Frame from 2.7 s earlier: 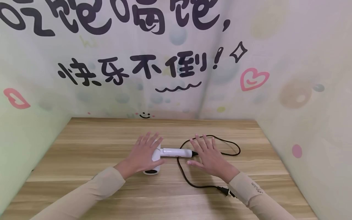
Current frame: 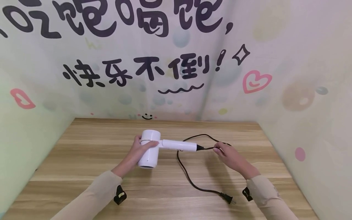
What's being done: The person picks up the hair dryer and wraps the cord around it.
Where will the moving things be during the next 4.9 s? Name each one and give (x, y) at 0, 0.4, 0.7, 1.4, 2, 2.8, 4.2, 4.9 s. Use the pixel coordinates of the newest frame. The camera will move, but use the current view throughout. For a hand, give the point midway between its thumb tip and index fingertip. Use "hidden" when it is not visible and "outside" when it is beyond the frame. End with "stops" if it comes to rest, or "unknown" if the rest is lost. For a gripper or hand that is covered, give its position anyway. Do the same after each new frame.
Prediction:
white hair dryer with black cord: (162, 145) (161, 147) (162, 148) (168, 151) (169, 149) (166, 150) (169, 149) (170, 148)
left hand: (150, 138) (151, 140) (153, 141) (159, 144) stops
right hand: (213, 150) (216, 149) (217, 148) (204, 146) (188, 144) (167, 151) (171, 157) (169, 161)

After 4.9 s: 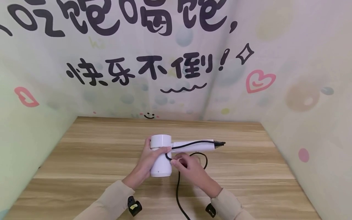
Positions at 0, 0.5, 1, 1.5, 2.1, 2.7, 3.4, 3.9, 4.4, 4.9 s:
white hair dryer with black cord: (172, 148) (174, 152) (173, 156) (174, 164) (174, 162) (166, 150) (167, 147) (173, 155) (173, 159) (174, 163)
left hand: (163, 141) (166, 143) (167, 145) (171, 152) (170, 148) (160, 139) (160, 137) (165, 144) (169, 142) (171, 147)

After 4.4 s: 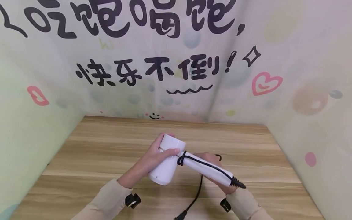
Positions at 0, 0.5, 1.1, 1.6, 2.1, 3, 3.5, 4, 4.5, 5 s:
white hair dryer with black cord: (180, 159) (180, 164) (182, 163) (177, 158) (171, 149) (172, 147) (176, 150) (178, 156) (179, 164) (179, 169)
left hand: (176, 142) (177, 147) (179, 149) (173, 143) (165, 137) (164, 135) (167, 137) (171, 142) (175, 147) (177, 153)
right hand: (189, 163) (197, 159) (202, 156) (202, 161) (185, 167) (175, 175) (182, 163) (197, 154) (192, 162) (194, 159)

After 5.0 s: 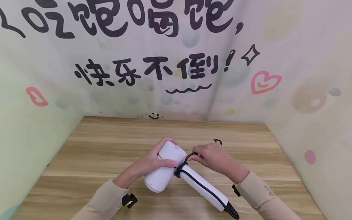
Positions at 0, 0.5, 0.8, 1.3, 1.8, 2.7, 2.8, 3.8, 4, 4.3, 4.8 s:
white hair dryer with black cord: (178, 169) (178, 166) (177, 163) (175, 158) (170, 147) (170, 142) (171, 144) (174, 151) (174, 156) (176, 164) (177, 165)
left hand: (176, 152) (176, 150) (175, 148) (174, 144) (163, 133) (161, 131) (162, 132) (166, 138) (168, 141) (172, 147) (174, 149)
right hand: (193, 158) (190, 154) (186, 155) (188, 160) (189, 164) (178, 163) (176, 162) (181, 161) (184, 158) (190, 158) (191, 154)

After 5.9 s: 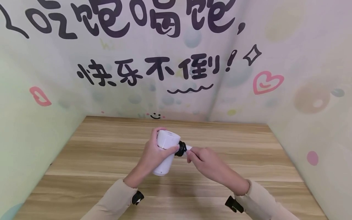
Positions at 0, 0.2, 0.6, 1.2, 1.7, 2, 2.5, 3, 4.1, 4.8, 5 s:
white hair dryer with black cord: (176, 150) (176, 149) (178, 146) (179, 147) (179, 149) (179, 151) (181, 163) (184, 172) (176, 160) (173, 156) (173, 155)
left hand: (172, 138) (171, 137) (170, 134) (170, 134) (171, 137) (170, 139) (176, 147) (181, 156) (169, 146) (164, 145) (165, 144)
right hand: (187, 157) (184, 157) (179, 158) (180, 163) (181, 164) (181, 165) (185, 166) (191, 160) (185, 152) (180, 149) (179, 148)

